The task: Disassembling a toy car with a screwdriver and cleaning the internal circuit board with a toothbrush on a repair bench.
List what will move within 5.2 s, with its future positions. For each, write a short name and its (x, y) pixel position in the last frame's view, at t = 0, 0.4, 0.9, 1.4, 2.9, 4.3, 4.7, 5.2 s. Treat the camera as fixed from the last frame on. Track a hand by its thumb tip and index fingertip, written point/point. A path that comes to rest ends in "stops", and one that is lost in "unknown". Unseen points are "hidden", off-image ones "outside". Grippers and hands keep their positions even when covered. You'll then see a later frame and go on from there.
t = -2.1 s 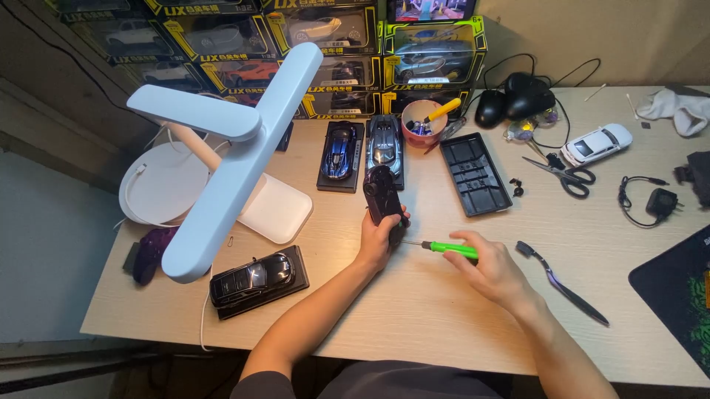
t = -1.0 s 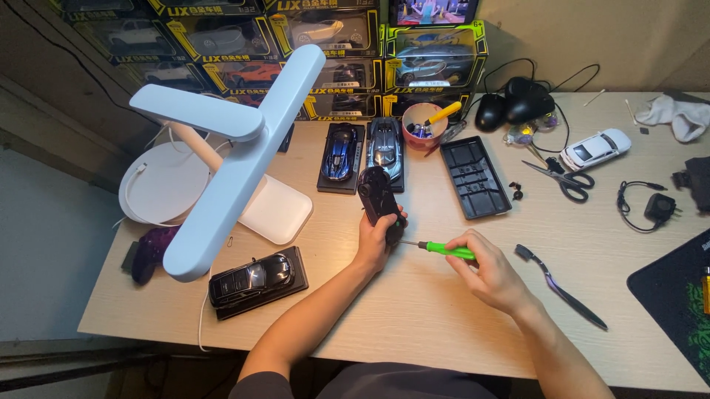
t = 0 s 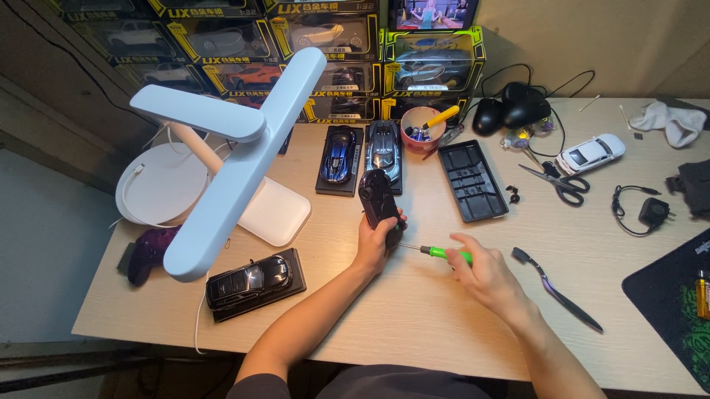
green-handled screwdriver: (439, 253) (442, 250) (488, 224) (483, 224) (491, 219) (491, 220) (492, 220) (484, 230)
purple toy car body shell: (374, 206) (374, 207) (408, 221) (415, 227) (402, 215) (404, 215) (399, 206) (349, 195)
black toy car chassis with wiring: (383, 206) (383, 207) hidden hidden hidden hidden (408, 217) (408, 217)
left hand: (397, 218)/(390, 208) (399, 218)/(390, 208) (415, 248)/(395, 205) (420, 251)/(405, 211) (412, 234)/(391, 199) (406, 236)/(393, 200) (406, 225)/(388, 192) (356, 213)/(334, 183)
right hand: (450, 253)/(450, 242) (451, 255)/(446, 245) (494, 234)/(493, 222) (489, 233)/(488, 221) (496, 227)/(490, 215) (497, 227)/(489, 214) (498, 227)/(489, 215) (488, 236)/(488, 227)

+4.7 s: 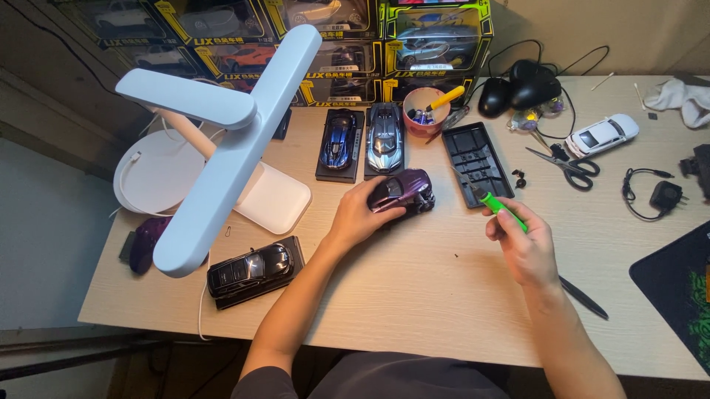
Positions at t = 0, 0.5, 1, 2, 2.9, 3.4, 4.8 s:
green-handled screwdriver: (495, 205) (487, 215) (468, 220) (464, 218) (468, 223) stops
purple toy car body shell: (398, 192) (347, 182) (348, 193) (347, 201) stops
black toy car chassis with wiring: (418, 204) (418, 204) (418, 204) (418, 204) (418, 204) (414, 202) (393, 209)
left hand: (406, 212)/(388, 178) (355, 200)/(332, 170) (347, 215)/(335, 184) (357, 235)/(354, 230) (369, 240)/(370, 245) (400, 232)/(400, 228) (471, 177)/(477, 168)
right hand: (501, 213)/(491, 200) (490, 222)/(490, 212) (475, 231)/(477, 225) (452, 253)/(452, 240) (456, 259)/(454, 262) (477, 246)/(474, 237) (511, 181)/(511, 181)

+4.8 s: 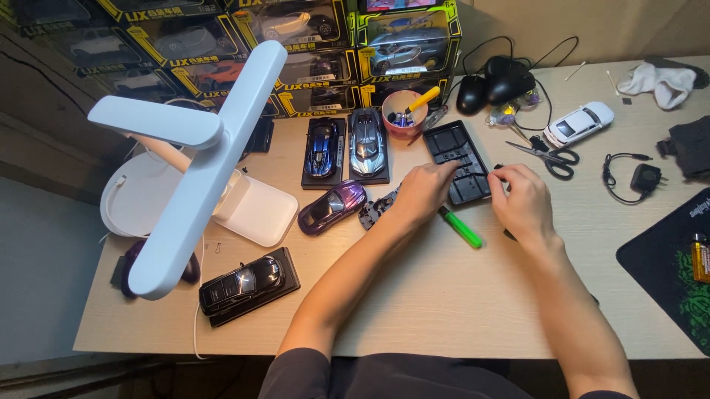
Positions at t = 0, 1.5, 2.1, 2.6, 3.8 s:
black toy car chassis with wiring: (378, 213) (406, 237) (405, 261) stops
black toy car interior insert: (377, 211) (402, 236) (399, 259) stops
left hand: (451, 175)/(457, 166) (395, 254)/(395, 229) (401, 284)/(396, 245) (398, 283)/(394, 249) (397, 284)/(394, 251)
right hand: (491, 176)/(491, 176) (410, 262)/(408, 220) (410, 284)/(406, 245) stops

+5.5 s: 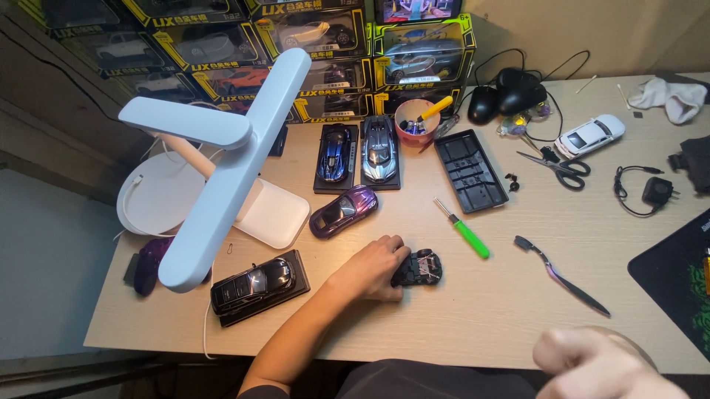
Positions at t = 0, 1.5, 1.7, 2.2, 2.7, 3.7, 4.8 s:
black toy car interior insert: (407, 268) (410, 271) (411, 271) (410, 271) (406, 273) (402, 268) (393, 239)
left hand: (402, 295)/(405, 256) (405, 294)/(406, 259) (409, 294)/(409, 254) (404, 294)/(406, 256) (397, 294)/(391, 257) (401, 292)/(388, 256) (386, 258)/(379, 229)
right hand: outside (416, 291)/(413, 243) (417, 292)/(413, 245) (416, 291)/(412, 247) (416, 291)/(411, 251) (415, 292)/(413, 245) (426, 295)/(417, 255)

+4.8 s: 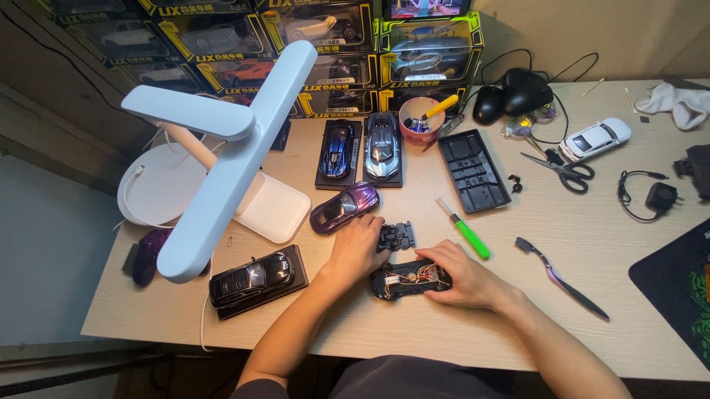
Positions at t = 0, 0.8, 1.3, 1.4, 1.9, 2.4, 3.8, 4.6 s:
black toy car chassis with wiring: (410, 278) (420, 257) (375, 200) (378, 201) (399, 202) (416, 191) (414, 204) (418, 206)
black and purple toothbrush: (558, 278) (558, 278) (558, 278) (550, 268) (559, 256) (511, 204) (490, 233) (499, 218)
left hand: (386, 255)/(380, 225) (409, 227)/(438, 243) (361, 192)/(381, 178) (364, 192)/(383, 179) (385, 179)/(417, 181) (396, 164)/(441, 170) (405, 181)/(429, 175) (408, 182)/(430, 182)
right hand: (425, 293)/(417, 253) (440, 267)/(428, 217) (535, 256)/(546, 234) (534, 267)/(546, 245) (541, 246)/(530, 214) (485, 196)/(467, 174) (455, 210)/(433, 213) (462, 198)/(445, 200)

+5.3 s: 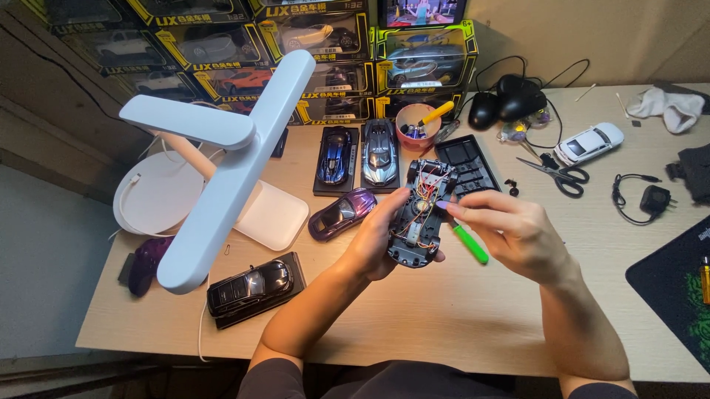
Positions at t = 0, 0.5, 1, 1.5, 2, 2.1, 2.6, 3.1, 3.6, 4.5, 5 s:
black toy car chassis with wiring: (422, 213) (423, 214) (426, 215) (428, 217) (439, 229) (439, 229) (437, 231) (426, 215) stops
black and purple toothbrush: (503, 225) (507, 219) (506, 223) (525, 221) (521, 221) (520, 221) (518, 224) (511, 225) (509, 228) (509, 235) (509, 241)
left hand: (413, 189)/(434, 183) (414, 190)/(435, 185) (417, 192)/(435, 182) (419, 200)/(444, 198) (435, 218)/(453, 204) (436, 219)/(453, 203) (438, 223)/(451, 202) (420, 196)/(437, 185) stops
right hand: (464, 211)/(448, 215) (472, 204)/(456, 207) (470, 212)/(453, 218) (492, 209)/(482, 198) (458, 244)/(465, 193) (455, 247)/(463, 193) (455, 246)/(456, 201) (480, 210)/(470, 196) (466, 208)/(457, 206) (464, 216)/(458, 216) (459, 229)/(457, 237)

